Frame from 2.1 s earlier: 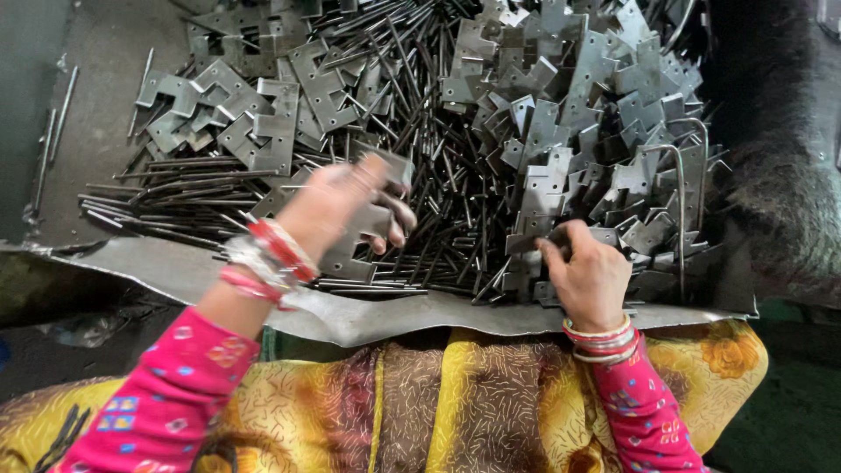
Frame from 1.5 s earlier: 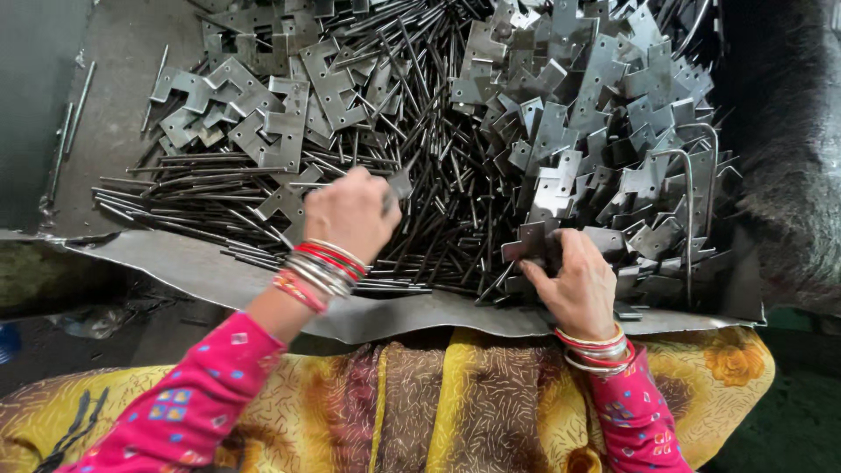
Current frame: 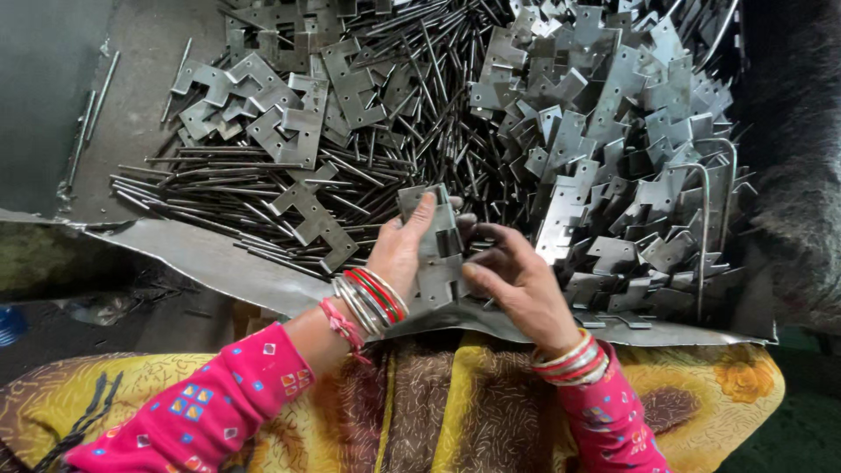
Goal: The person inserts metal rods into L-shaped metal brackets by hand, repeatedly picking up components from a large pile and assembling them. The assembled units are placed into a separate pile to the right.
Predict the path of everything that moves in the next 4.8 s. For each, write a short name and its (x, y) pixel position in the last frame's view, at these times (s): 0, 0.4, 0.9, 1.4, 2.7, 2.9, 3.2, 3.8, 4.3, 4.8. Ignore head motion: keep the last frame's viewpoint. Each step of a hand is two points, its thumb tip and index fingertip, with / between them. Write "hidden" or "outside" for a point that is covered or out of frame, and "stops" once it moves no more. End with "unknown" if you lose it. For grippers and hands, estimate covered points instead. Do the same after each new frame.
notched steel hinge plate: (426, 250) (475, 232) outside outside hidden hidden hidden hidden hidden hidden
notched steel hinge plate: (447, 250) (490, 228) outside outside hidden hidden hidden hidden hidden hidden
thin steel rod: (453, 244) (500, 227) hidden hidden hidden hidden hidden hidden hidden hidden
notched steel hinge plate: (314, 221) (314, 221) (314, 221) (403, 224) (380, 213) (347, 169) (395, 221) (434, 235) (465, 221) (482, 231)
notched steel hinge plate: hidden hidden hidden hidden (514, 229) (524, 226) (507, 216) (452, 233) (461, 232) (490, 231)
thin steel rod: hidden hidden hidden hidden hidden (379, 211) (403, 223) (453, 238) (492, 230) (505, 231)
left hand: (421, 200)/(454, 208) (319, 196)/(326, 188) (316, 223)/(332, 211) (351, 231)/(352, 214) (374, 242)/(368, 226) (374, 179)/(386, 185) (415, 191)/(434, 193) (446, 199)/(468, 204) (304, 149)/(301, 140) (290, 148)/(282, 132)
right hand: (470, 270)/(471, 231) (495, 249)/(490, 229) outside (776, 172)/(799, 164) (532, 250)/(543, 218) (531, 244)/(539, 230) (509, 227)/(515, 207) (464, 256)/(455, 237) (489, 243)/(480, 221) (502, 251)/(493, 222)

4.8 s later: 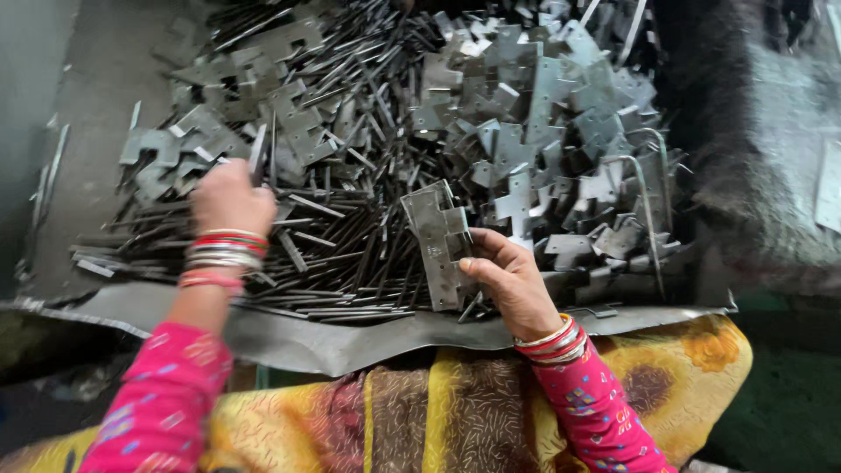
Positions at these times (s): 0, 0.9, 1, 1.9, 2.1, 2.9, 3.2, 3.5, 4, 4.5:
notched steel hinge plate: (436, 246) (828, 107) (832, 89) hidden hidden hidden hidden hidden hidden hidden
notched steel hinge plate: (448, 244) (839, 109) (839, 92) hidden hidden hidden hidden hidden hidden hidden
notched steel hinge plate: (256, 155) (262, 141) (292, 195) (315, 217) (326, 207) (381, 244) (383, 241) (407, 236) (424, 240) outside
notched steel hinge plate: hidden hidden hidden (473, 239) (487, 239) (399, 255) (402, 238) (420, 231) (438, 236) outside
thin steel rod: hidden hidden hidden hidden hidden hidden (405, 228) (430, 221) (446, 226) hidden
notched steel hinge plate: hidden hidden hidden (216, 173) (216, 173) (216, 173) (216, 173) (216, 173) (262, 172) (258, 120)
left hand: (254, 189)/(243, 176) (240, 145)/(278, 125) (300, 197)/(320, 166) (312, 217)/(317, 210) (323, 211)/(318, 206) (372, 194)/(409, 211) (385, 200)/(416, 203) (314, 184)/(287, 190) (268, 174)/(243, 163) (184, 96)/(208, 104)
right hand: (464, 261)/(453, 234) (835, 111)/outside (764, 132)/(777, 111) (475, 254)/(491, 244) (484, 248)/(504, 248) (401, 251)/(406, 224) (426, 257)/(423, 235) (430, 253)/(424, 236) (443, 253)/(439, 235) outside

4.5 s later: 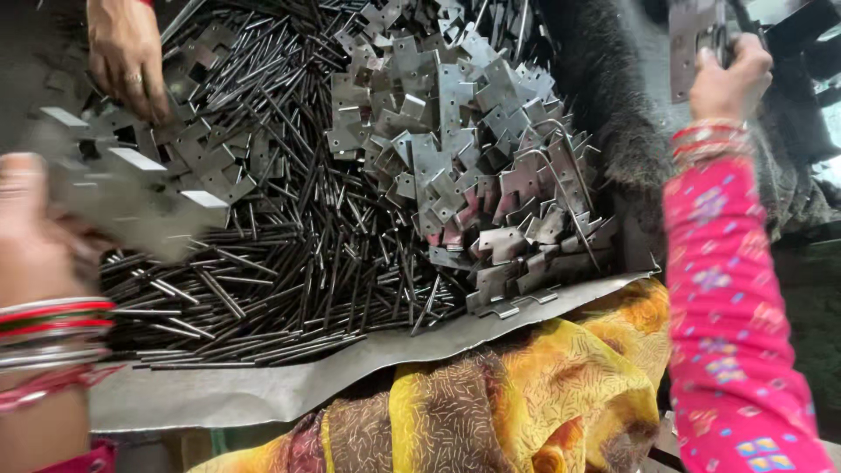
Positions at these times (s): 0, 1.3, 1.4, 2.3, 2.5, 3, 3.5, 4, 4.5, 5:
notched steel hinge plate: (118, 184) (195, 252) (194, 260) (245, 274) (254, 271) (342, 272) (354, 261) (672, 67) (637, 80) (637, 80)
notched steel hinge plate: hidden (417, 208) (418, 226) (277, 277) (279, 266) (356, 262) (368, 253) (686, 63) (644, 81) (644, 81)
thin steel rod: hidden hidden hidden (286, 255) (295, 251) (372, 249) (377, 242) hidden hidden hidden
notched steel hinge plate: hidden (194, 164) (194, 164) (194, 164) (194, 164) (194, 164) (173, 138) (66, 192) (311, 320) (256, 243)
notched steel hinge plate: hidden hidden hidden hidden hidden hidden hidden hidden (430, 226) (411, 235)
left hand: (40, 167)/(74, 169) (195, 269)/(188, 262) (206, 281)/(192, 267) (251, 219)/(295, 223) (262, 231)/(299, 222) (206, 201)/(175, 177) (191, 164)/(192, 163) (76, 236)/(93, 223) (319, 301)/(337, 302) (268, 267)/(252, 258)
right hand: (703, 51)/(719, 39) (436, 219)/(441, 197) (447, 211)/(447, 195) (308, 331)/(293, 293) (334, 296)/(335, 253) (374, 280)/(369, 259) (382, 273)/(381, 250) (689, 73)/(702, 62) (437, 223)/(461, 211) (434, 239)/(428, 227)

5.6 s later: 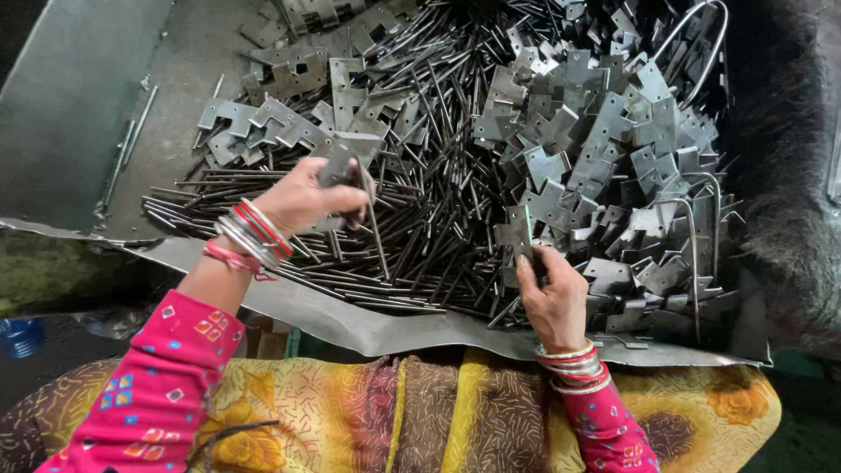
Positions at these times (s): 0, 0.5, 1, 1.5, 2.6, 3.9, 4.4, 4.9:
notched steel hinge plate: (344, 173) (400, 240) (413, 250) (454, 254) outside outside outside hidden
notched steel hinge plate: (516, 244) (450, 229) (432, 247) (467, 251) outside outside outside hidden
thin steel rod: (374, 221) (420, 235) (446, 242) (478, 246) hidden hidden hidden hidden
notched steel hinge plate: (292, 127) (292, 127) (292, 127) (288, 123) (272, 137) (366, 181) (427, 249) (456, 252)
notched steel hinge plate: hidden hidden hidden hidden hidden (514, 234) (441, 253) (470, 247)
thin steel rod: hidden hidden hidden hidden hidden (394, 186) (447, 245) (480, 244)
left hand: (365, 197)/(371, 195) (410, 207)/(431, 211) (425, 203)/(453, 207) (314, 155)/(315, 153) (231, 76)/(279, 93) (384, 159)/(398, 169) (428, 188)/(456, 216) (446, 191)/(451, 213)
right hand: (521, 260)/(528, 249) (460, 254)/(465, 235) (449, 269)/(441, 254) (475, 270)/(475, 257) outside (529, 233)/(531, 232) (451, 247)/(459, 229) (475, 268)/(468, 252)

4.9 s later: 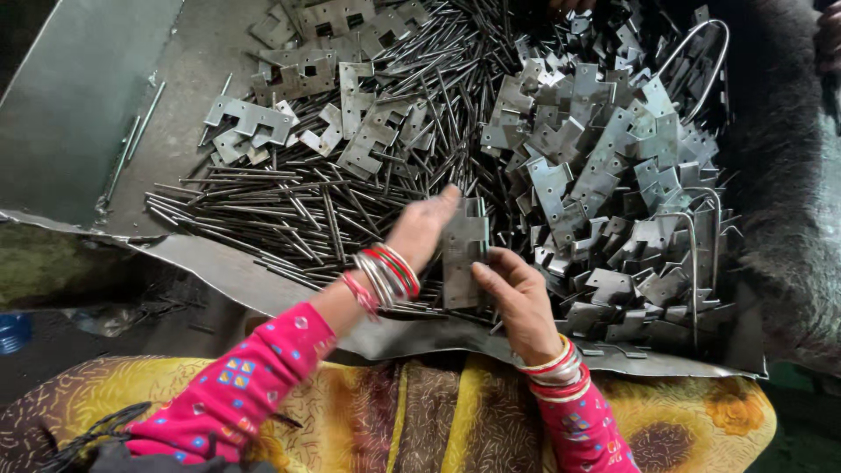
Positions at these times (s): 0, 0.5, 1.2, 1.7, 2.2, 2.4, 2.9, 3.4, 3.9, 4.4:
notched steel hinge plate: (461, 254) (538, 230) outside (835, 178) stops
notched steel hinge plate: (476, 250) (550, 232) outside outside stops
notched steel hinge plate: (371, 141) (371, 141) (383, 147) (441, 209) (352, 187) (328, 227) (355, 196) (343, 154) (406, 249) (437, 253)
notched steel hinge plate: hidden hidden hidden (551, 263) (555, 264) (533, 263) (521, 247) (525, 240) (445, 235) (448, 253)
thin steel rod: hidden hidden hidden hidden hidden hidden hidden (357, 189) (419, 245) (453, 248)
notched steel hinge plate: hidden hidden (354, 172) (385, 251) (387, 243) stops
left hand: (451, 194)/(455, 216) (371, 187)/(356, 161) (363, 158)/(340, 146) (380, 210)/(383, 202) (349, 195)/(355, 185) (322, 238)/(347, 223) (346, 204)/(347, 190) (365, 171)/(367, 170) (413, 202)/(440, 212) (432, 236)/(449, 240)
right hand: (478, 270)/(471, 255) (567, 252)/(569, 241) (812, 198)/outside (529, 220)/(557, 216) (575, 251)/(541, 244) (545, 264)/(534, 247) (521, 263)/(526, 247) (528, 254)/(538, 240) (450, 248)/(455, 227) (456, 280)/(449, 266)

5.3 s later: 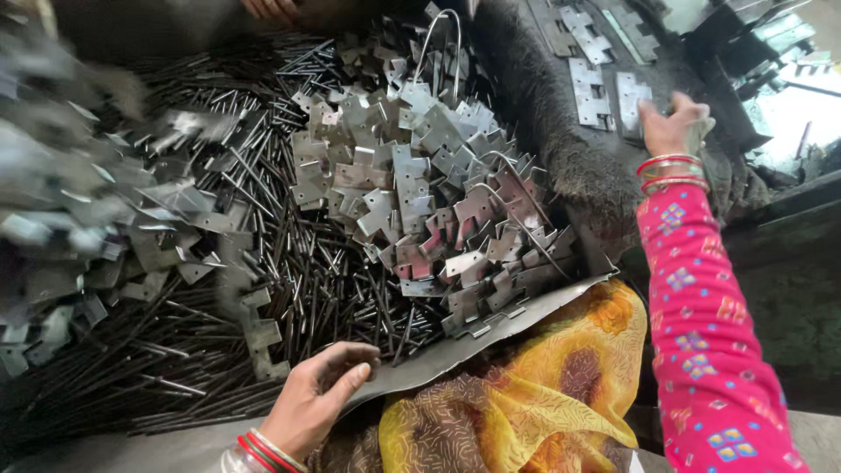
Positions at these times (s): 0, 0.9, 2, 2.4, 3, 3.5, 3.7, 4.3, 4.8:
notched steel hinge plate: hidden hidden (231, 281) (196, 278) (208, 282) (215, 289) (260, 296) (300, 320) (559, 102)
notched steel hinge plate: hidden hidden (340, 233) (468, 229) (328, 283) (423, 263) (391, 286) (315, 315) (576, 97)
left hand: (365, 376)/(375, 360) (341, 370)/(338, 366) (174, 287)/(163, 254) (195, 318)/(197, 261) (232, 306)/(211, 262) (230, 303)/(224, 270) (288, 314)/(274, 287) (294, 328)/(292, 308) (248, 360)/(215, 365)
right hand: (645, 107)/(673, 101) (517, 242)/(529, 227) (351, 254)/(356, 241) (500, 199)/(447, 190) (339, 283)/(327, 268) (410, 223)/(399, 225) (374, 261)/(362, 262) (319, 333)/(315, 314) (576, 120)/(586, 110)

